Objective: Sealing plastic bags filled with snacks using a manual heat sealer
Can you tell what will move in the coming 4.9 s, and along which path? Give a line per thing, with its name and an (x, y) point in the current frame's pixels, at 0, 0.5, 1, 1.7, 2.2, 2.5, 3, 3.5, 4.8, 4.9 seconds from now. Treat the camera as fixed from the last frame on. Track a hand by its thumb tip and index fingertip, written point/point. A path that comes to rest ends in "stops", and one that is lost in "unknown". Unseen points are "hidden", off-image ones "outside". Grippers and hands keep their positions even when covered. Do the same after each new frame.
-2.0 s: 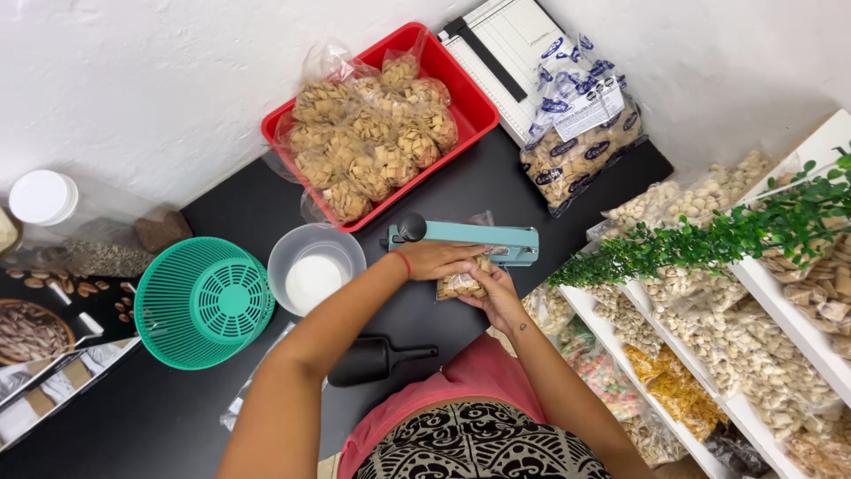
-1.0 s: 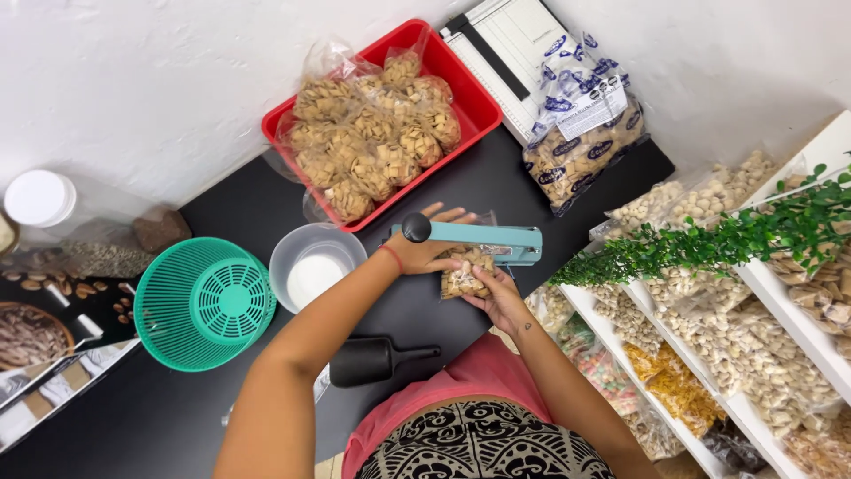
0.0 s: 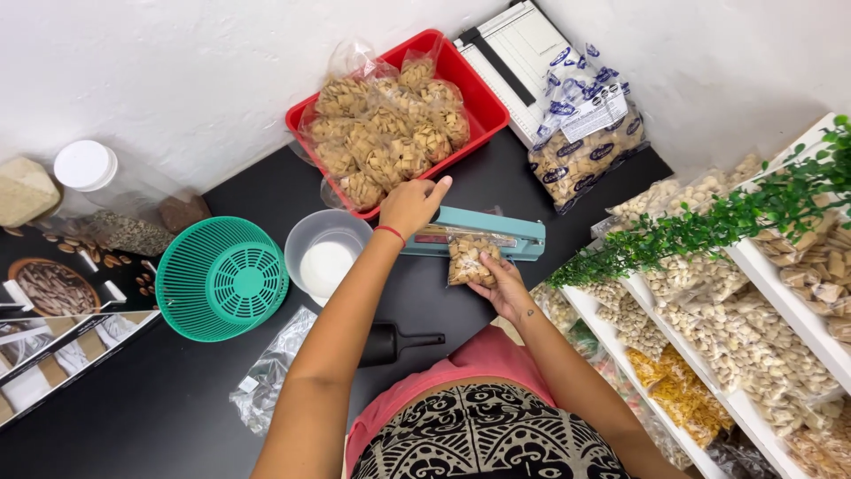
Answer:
left hand: (448, 182)/(439, 201) (430, 190)/(424, 202) (440, 191)/(417, 199) (434, 188)/(417, 205) (427, 186)/(416, 207) (423, 185)/(415, 207) (424, 183)/(414, 205) (425, 185)/(415, 206) (481, 259)/(488, 240) (487, 257)/(496, 240)

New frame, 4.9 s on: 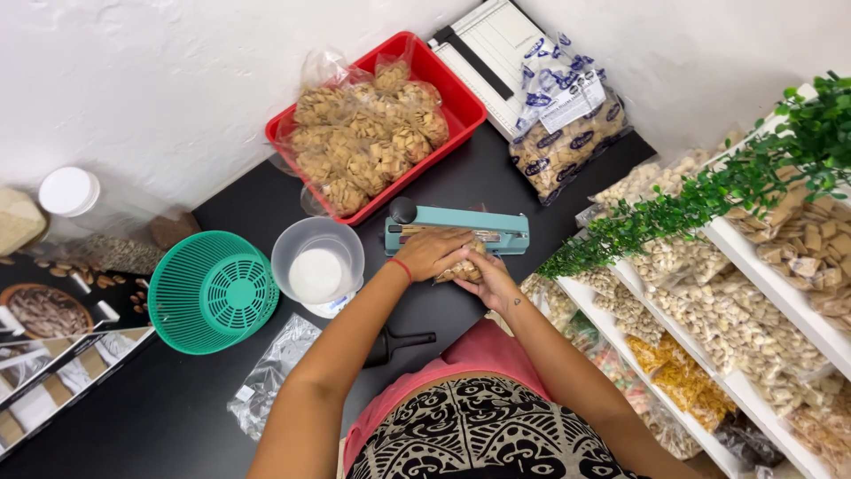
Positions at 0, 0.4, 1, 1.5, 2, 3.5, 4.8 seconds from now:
small clear bag of square snacks: (461, 267) (459, 271) (457, 257) (458, 254) (457, 273) (463, 338) (454, 322)
left hand: (466, 252)/(476, 235) (487, 245)/(498, 232) (433, 260)/(434, 227) (422, 268)/(419, 259) (429, 258)/(433, 252) (412, 311)/(461, 301) (340, 279)/(377, 237)
right hand: (463, 248)/(467, 252) (467, 248)/(469, 254) (462, 245)/(466, 251) (466, 243)/(466, 250) (466, 273)/(468, 262) (483, 373)/(487, 312) (463, 352)/(463, 309)

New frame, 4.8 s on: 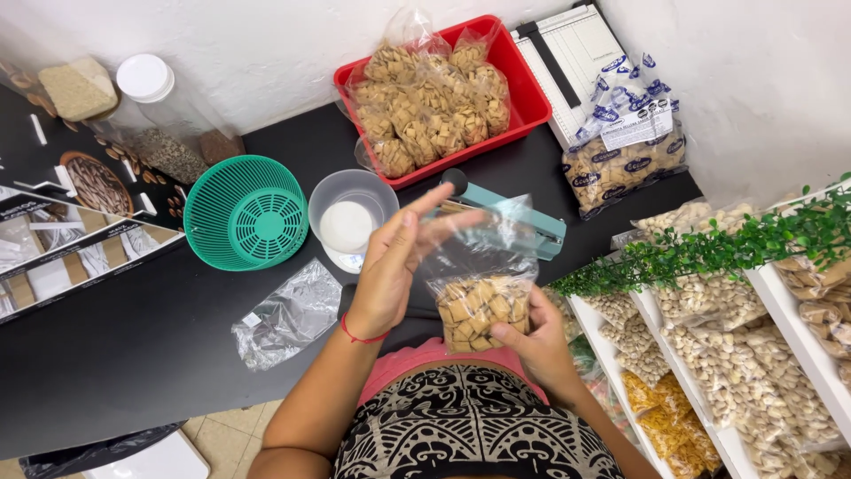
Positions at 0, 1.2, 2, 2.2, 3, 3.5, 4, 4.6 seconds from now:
small clear bag of square snacks: (484, 299) (447, 281) stops
small clear bag of square snacks: (468, 55) (468, 55) (499, 63) (486, 155) (461, 206) (510, 234) (561, 233) (508, 265)
left hand: (413, 212)/(452, 185) (469, 159)/(477, 150) (502, 136)/(445, 67) (491, 200)/(472, 113) (493, 247)/(422, 150) (500, 220)/(498, 197) (512, 279)/(509, 243) (503, 243)/(512, 234)
right hand: (488, 328)/(494, 289) (512, 52)/(516, 24) outside (524, 68)/(517, 72) (523, 246)/(515, 239) (493, 278)/(529, 215) (549, 266)/(574, 227) (498, 291)/(529, 234)

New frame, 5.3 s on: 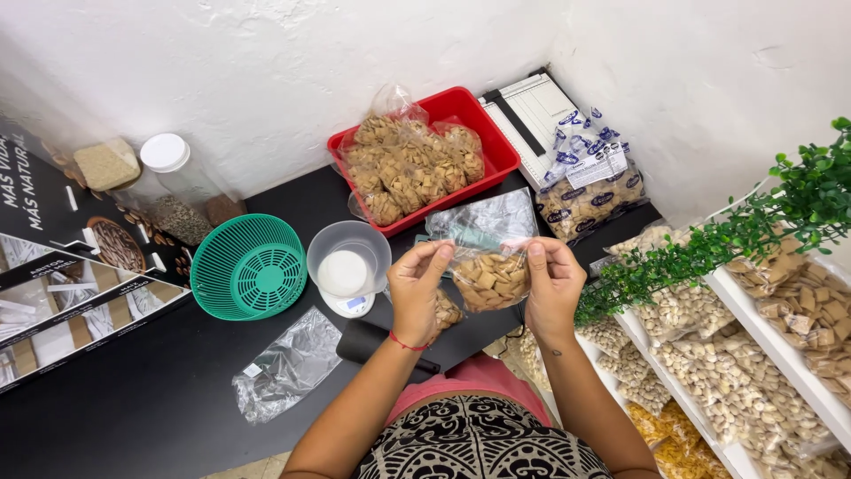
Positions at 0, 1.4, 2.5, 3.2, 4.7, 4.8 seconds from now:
small clear bag of square snacks: (489, 270) (494, 262) (466, 285) (441, 293) (479, 278) (479, 278)
left hand: (450, 249)/(450, 240) (466, 251)/(468, 253) (447, 254)/(456, 256) (425, 242)/(427, 227) (459, 254)/(457, 226) (460, 257)/(457, 230)
right hand: (535, 242)/(529, 243) (547, 245)/(539, 248) (495, 268)/(483, 263) (444, 290)/(447, 270) (487, 272)/(487, 275) (487, 272)/(487, 276)

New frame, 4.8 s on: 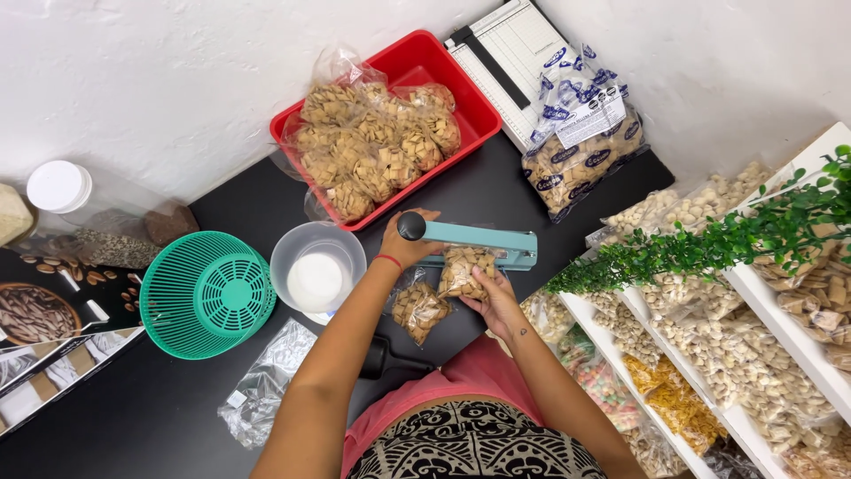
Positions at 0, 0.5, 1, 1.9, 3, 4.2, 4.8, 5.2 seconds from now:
left hand: (443, 247)/(437, 215) (404, 177)/(430, 200) (446, 200)/(426, 218) (418, 199)/(411, 219) (410, 199)/(408, 217) (442, 249)/(449, 230) (487, 242)/(503, 226) (485, 231)/(491, 221)

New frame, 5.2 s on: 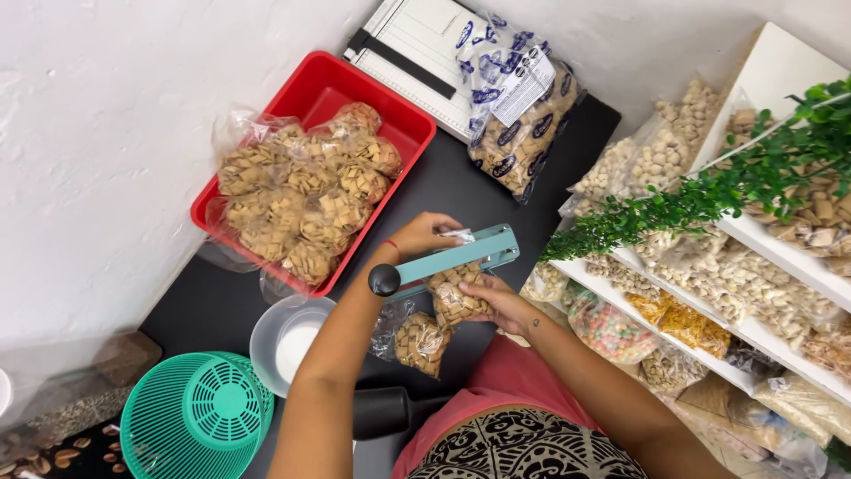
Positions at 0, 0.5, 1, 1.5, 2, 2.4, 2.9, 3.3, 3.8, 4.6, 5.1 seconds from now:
small clear bag of square snacks: (419, 342) (419, 342) (419, 342) (419, 342) (414, 363) (421, 360) (411, 376) stops
small clear bag of square snacks: (459, 291) (457, 291) (448, 337) (436, 335) (451, 340) (458, 345) (444, 363) stops
green plastic basket: (197, 419) (197, 419) (197, 419) (197, 419) (197, 419) (197, 419) (203, 428) outside outside stops
white kitchen scale with clear bowl: (290, 345) (290, 345) (290, 345) (290, 345) (290, 345) (290, 345) (290, 345) (304, 365) (296, 381) (186, 357) (132, 396)
left hand: (461, 243)/(463, 228) (445, 242)/(443, 241) (348, 293)/(344, 281) (391, 384)/(385, 372) (437, 404)/(396, 372) (432, 399)/(418, 365) (262, 469)/(255, 460) outside (307, 433)/(280, 436) (185, 411)/(223, 385) outside/(237, 473)
right hand: (460, 285)/(462, 283) (461, 289)/(460, 280) (461, 341)/(451, 317) (436, 325)/(434, 308) (454, 332)/(453, 319) (462, 345)/(472, 309) (372, 376)/(345, 369) (356, 377)/(347, 380) (371, 384)/(346, 347) (271, 371)/(254, 331) (406, 443)/(402, 422)

